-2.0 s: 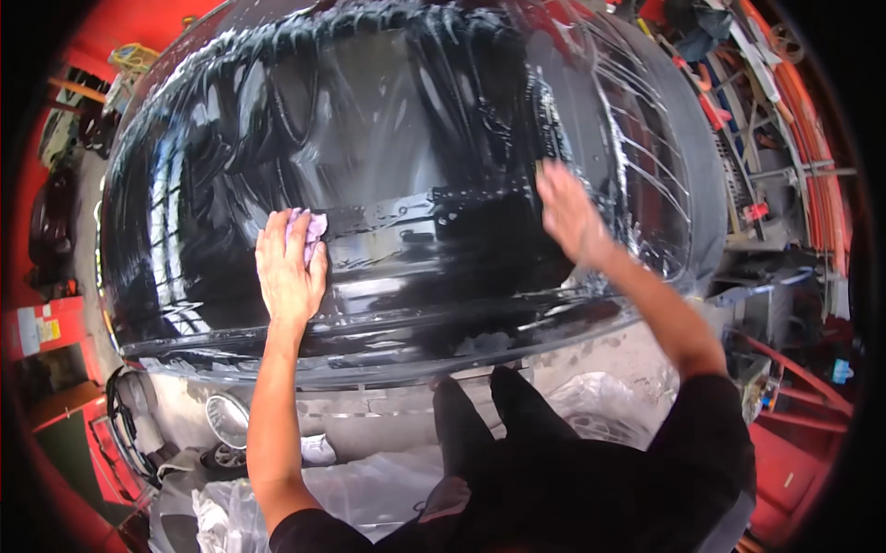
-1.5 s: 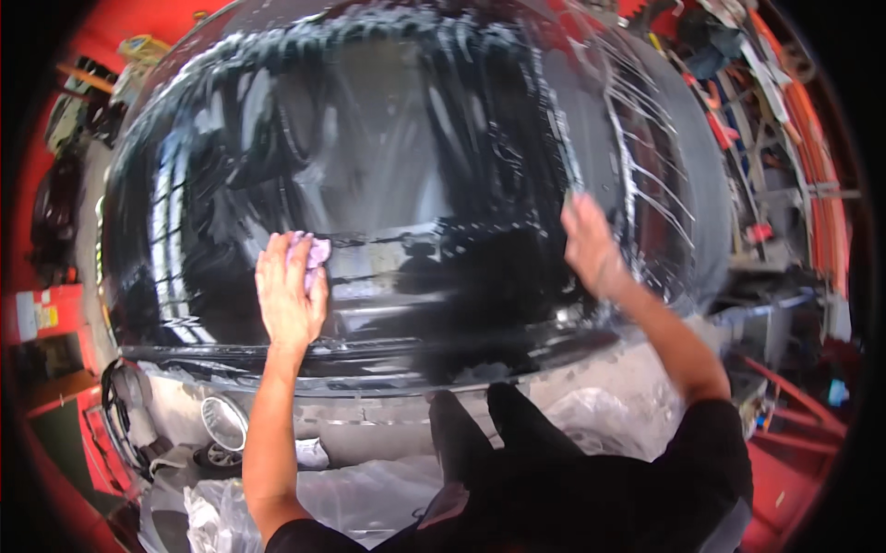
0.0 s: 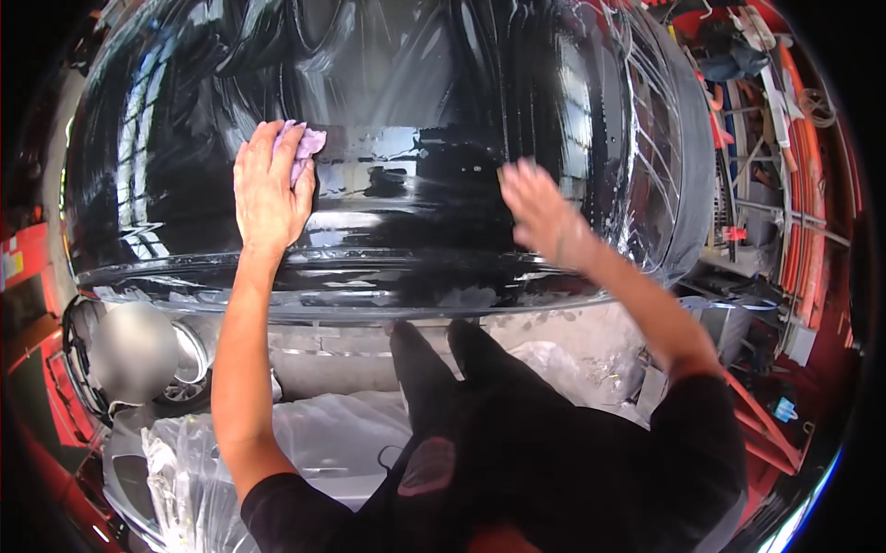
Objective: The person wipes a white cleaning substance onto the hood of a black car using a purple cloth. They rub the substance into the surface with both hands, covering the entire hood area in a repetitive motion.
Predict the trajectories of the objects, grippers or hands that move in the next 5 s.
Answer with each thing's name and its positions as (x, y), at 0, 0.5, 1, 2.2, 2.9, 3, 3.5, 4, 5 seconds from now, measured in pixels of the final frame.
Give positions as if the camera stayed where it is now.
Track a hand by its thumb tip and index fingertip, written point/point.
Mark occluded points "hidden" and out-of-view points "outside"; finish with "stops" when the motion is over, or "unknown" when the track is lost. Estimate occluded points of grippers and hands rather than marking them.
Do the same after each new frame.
purple cloth: (299, 145) (300, 148) (305, 150) (304, 155) (305, 144) (287, 157) (286, 157) (286, 156) (282, 148)
small gray sanding pad: (511, 174) (529, 157) (538, 142) hidden hidden hidden hidden hidden hidden
left hand: (308, 164)/(302, 127) (305, 170)/(297, 130) (312, 173)/(305, 131) (308, 179)/(301, 137) (304, 169)/(299, 129) (292, 178)/(283, 142) (290, 176)/(281, 140) (289, 172)/(280, 138) (287, 164)/(278, 131)
right hand: (512, 217)/(504, 171) (535, 214)/(519, 169) (533, 188)/(531, 141) (565, 31)/(562, 11) (561, 37)/(570, 19) (559, 124)/(565, 90) (569, 84)/(576, 56) (571, 71)/(583, 46) (576, 94)/(580, 72)

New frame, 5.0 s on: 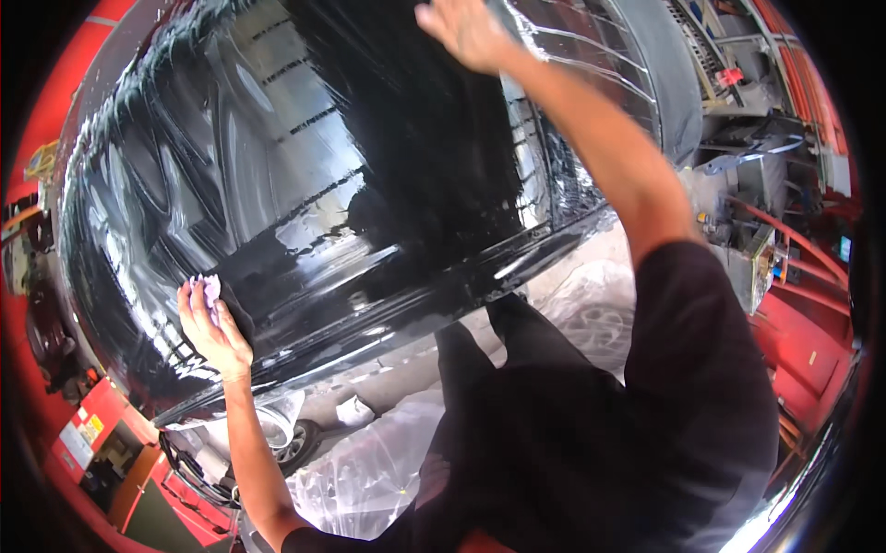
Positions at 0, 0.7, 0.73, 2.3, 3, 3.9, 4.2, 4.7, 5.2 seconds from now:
purple cloth: (206, 293) (210, 290) (212, 286) (219, 294) (215, 292) (221, 277) (215, 286) stops
small gray sanding pad: hidden hidden hidden hidden hidden hidden (467, 172) (396, 201) (376, 182)
left hand: (216, 303)/(196, 282) (220, 299)/(199, 279) (220, 297)/(200, 277) (227, 306)/(205, 284) (225, 307)/(203, 283) (229, 290)/(209, 265) (223, 297)/(202, 276) stops
right hand: (438, 39)/(429, 12) (465, 188)/(445, 140) (450, 153)/(430, 108) (393, 15)/outside outside outside (483, 235)/(459, 183) (428, 250)/(394, 212) (418, 232)/(377, 201)

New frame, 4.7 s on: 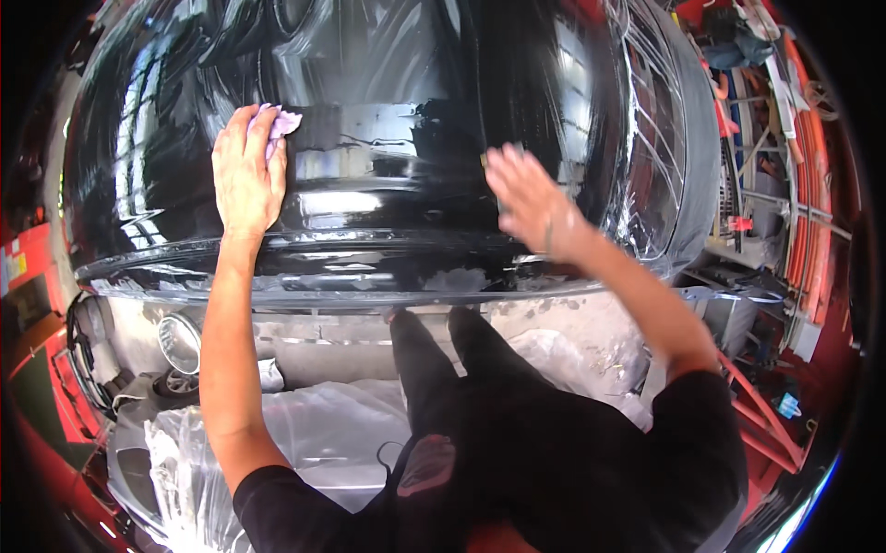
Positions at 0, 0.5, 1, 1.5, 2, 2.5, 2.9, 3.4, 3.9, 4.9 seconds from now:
small gray sanding pad: (494, 162) (485, 138) (459, 125) (454, 66) (487, 72) (521, 84) hidden hidden hidden hidden
right hand: (496, 216)/(488, 170) (493, 198)/(477, 153) (469, 170)/(450, 125) (466, 120)/(452, 77) (489, 126)/(480, 80) (518, 139)/(517, 93) (527, 8)/outside (543, 8)/outside (569, 20)/(569, 3) (563, 21)/(582, 10)

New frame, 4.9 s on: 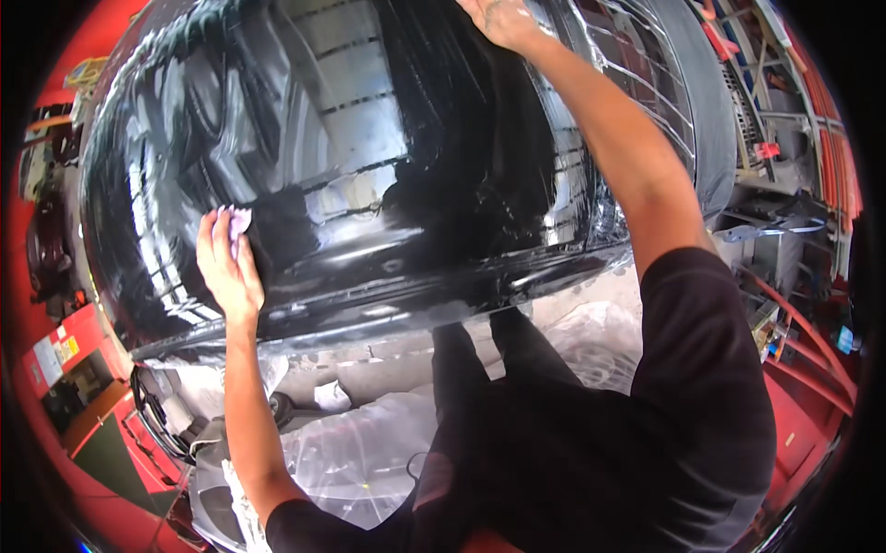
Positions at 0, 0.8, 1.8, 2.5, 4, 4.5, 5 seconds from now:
purple cloth: (234, 224) (236, 214) (294, 192) (416, 100) (417, 102) (420, 99) (428, 102)
small gray sanding pad: hidden (429, 162) hidden (204, 116) hidden hidden hidden
left hand: (241, 236)/(224, 210) (243, 223)/(226, 204) (251, 212)/(230, 180) (259, 122)/(236, 94) (261, 61)/(250, 31) (296, 99)/(284, 54) (285, 101)/(275, 59)
right hand: outside (449, 180)/(435, 148) (302, 213)/(290, 177) (427, 110)/(420, 80) (405, 125)/(426, 86) (405, 122)/(425, 85) (414, 127)/(433, 87)

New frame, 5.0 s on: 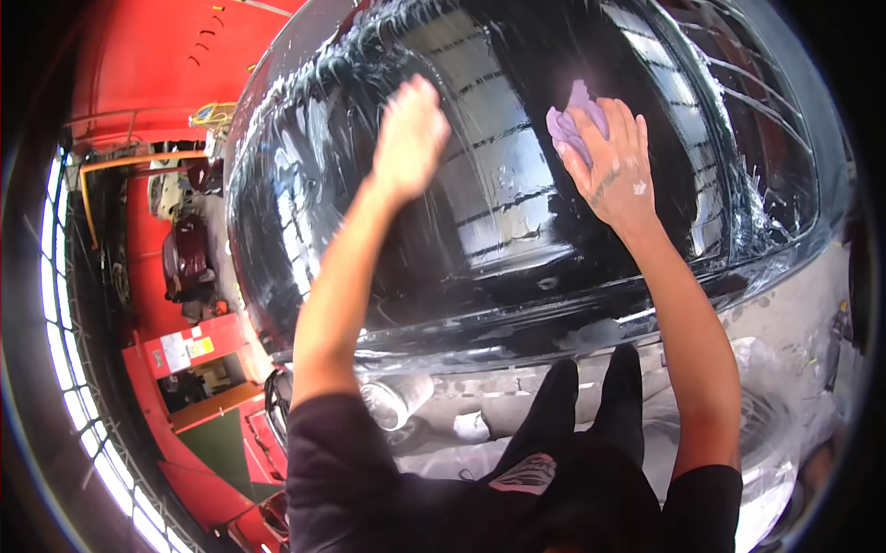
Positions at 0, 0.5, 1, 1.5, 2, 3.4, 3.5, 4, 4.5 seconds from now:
purple cloth: (574, 122) (526, 70) (503, 62) (511, 58) (522, 53) (503, 55) (518, 48) (522, 49) (530, 27)
small gray sanding pad: hidden hidden hidden (370, 207) (369, 190) (358, 71) (397, 98) (396, 71) (440, 124)
left hand: (443, 126)/(426, 88) (456, 195)/(446, 148) (423, 230)/(403, 185) (411, 234)/(393, 194) (413, 222)/(396, 182) (399, 59)/(379, 51) (443, 112)/(422, 85) (444, 74)/(420, 55) (499, 146)/(472, 114)
right hand: (566, 147)/(577, 107) (517, 93)/(514, 63) (494, 82)/(497, 55) (508, 73)/(507, 46) (518, 65)/(517, 40) (498, 73)/(495, 47) (512, 63)/(512, 39) (515, 64)/(517, 39) (525, 40)/(524, 15)

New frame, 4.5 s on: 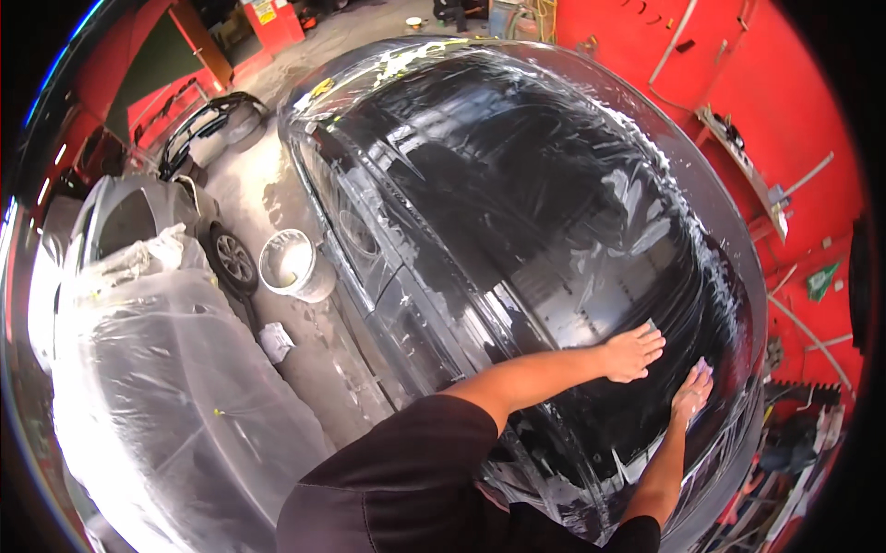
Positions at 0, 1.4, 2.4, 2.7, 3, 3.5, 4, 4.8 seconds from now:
purple cloth: (702, 371) (696, 354) (696, 352) (695, 365) (694, 355) (697, 354) (686, 355) (693, 366)
small gray sanding pad: (649, 329) hidden hidden (591, 333) hidden hidden hidden hidden
left hand: (642, 378)/(658, 352) (704, 279)/(710, 263) (702, 302)/(710, 286) (572, 364)/(601, 342) (670, 238)/(675, 219) (662, 234)/(668, 212) (643, 305)/(665, 285) (628, 263)/(640, 240)
right hand: (695, 370)/(708, 365) (687, 353)/(701, 349) (687, 353)/(696, 347) (685, 365)/(696, 361) (684, 355)/(695, 355) (687, 357)/(699, 350) (681, 357)/(692, 355) (687, 365)/(697, 362)

